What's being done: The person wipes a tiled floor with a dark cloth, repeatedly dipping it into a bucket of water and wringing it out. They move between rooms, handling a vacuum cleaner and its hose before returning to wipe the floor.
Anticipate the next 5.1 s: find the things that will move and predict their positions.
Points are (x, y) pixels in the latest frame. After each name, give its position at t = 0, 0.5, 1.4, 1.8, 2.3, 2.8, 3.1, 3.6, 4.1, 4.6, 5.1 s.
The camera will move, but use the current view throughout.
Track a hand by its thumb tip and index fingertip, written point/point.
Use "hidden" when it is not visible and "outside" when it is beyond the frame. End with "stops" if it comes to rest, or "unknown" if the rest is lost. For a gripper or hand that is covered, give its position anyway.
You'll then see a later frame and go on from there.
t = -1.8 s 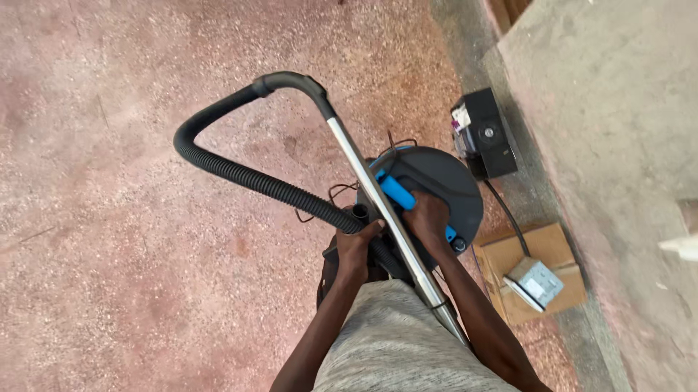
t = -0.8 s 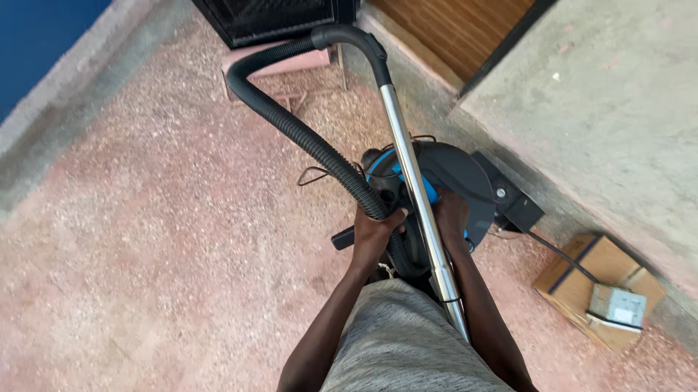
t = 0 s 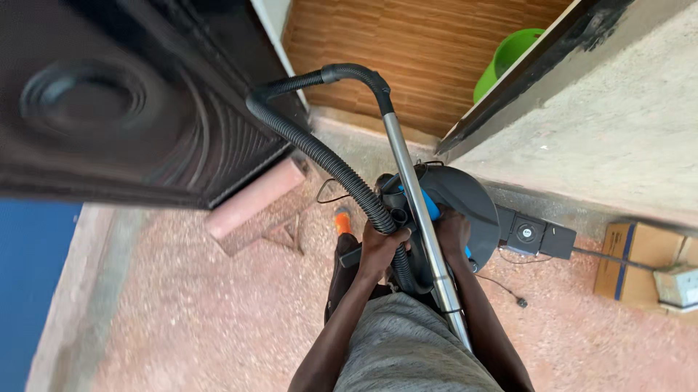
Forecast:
black and blue canister vacuum cleaner: (444, 218) (414, 133) outside outside outside outside outside outside outside outside outside
black vacuum hose with metal wand and nozzle: (318, 152) (306, 7) outside outside outside outside outside outside outside outside outside
left hand: (409, 230)/(401, 223) (369, 110)/(364, 101) outside outside outside outside outside outside outside outside outside
right hand: (435, 214)/(434, 207) (412, 126)/(412, 123) outside outside outside outside outside outside outside outside outside

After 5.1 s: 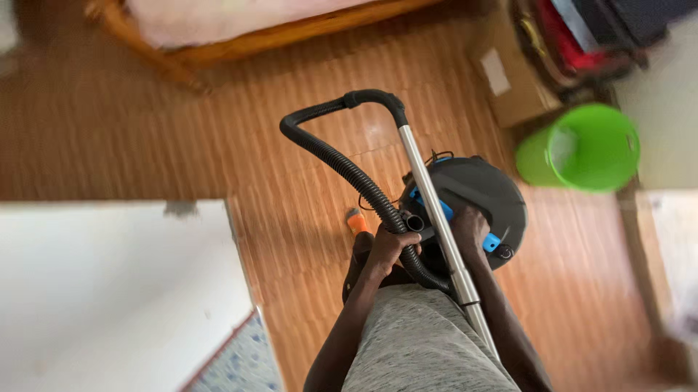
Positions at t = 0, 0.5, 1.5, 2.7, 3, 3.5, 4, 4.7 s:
black and blue canister vacuum cleaner: (466, 212) (507, 284) (546, 319) (428, 254) (426, 253) (432, 252) (443, 262) (432, 267)
black vacuum hose with metal wand and nozzle: (344, 166) (528, 171) (608, 229) (303, 143) (290, 139) (311, 121) (282, 131) (299, 140)
left hand: (420, 237)/(417, 228) (507, 290)/(519, 270) (571, 336)/(590, 318) (328, 261)/(338, 233) (319, 259)/(330, 229) (324, 250)/(337, 222) (309, 249)/(323, 222) (313, 267)/(327, 238)
right hand: (454, 216)/(455, 212) (522, 286)/(514, 278) (550, 316)/(554, 312) (411, 253)/(421, 244) (409, 248)/(419, 240) (422, 249)/(430, 244) (410, 257)/(423, 253) (410, 263)/(425, 260)

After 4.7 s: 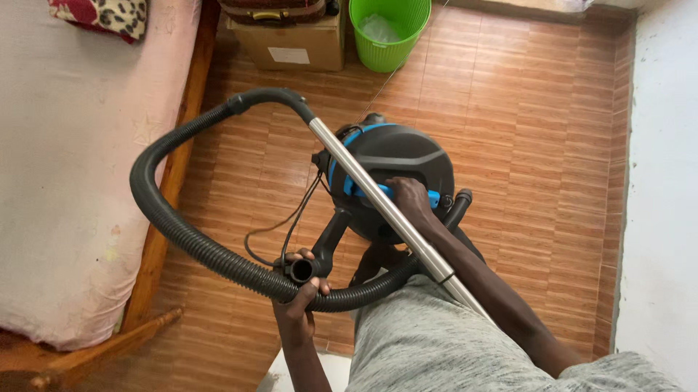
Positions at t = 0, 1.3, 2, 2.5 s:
black and blue canister vacuum cleaner: (392, 181) (416, 182) (344, 231) (250, 288)
black vacuum hose with metal wand and nozzle: (194, 242) (312, 304) outside outside
left hand: (318, 284)/(300, 259) (415, 271)/(390, 267) (349, 336)/(331, 340) outside
right hand: (379, 198)/(383, 184) (415, 192)/(407, 187) (341, 238)/(334, 233) (247, 294)/(239, 290)

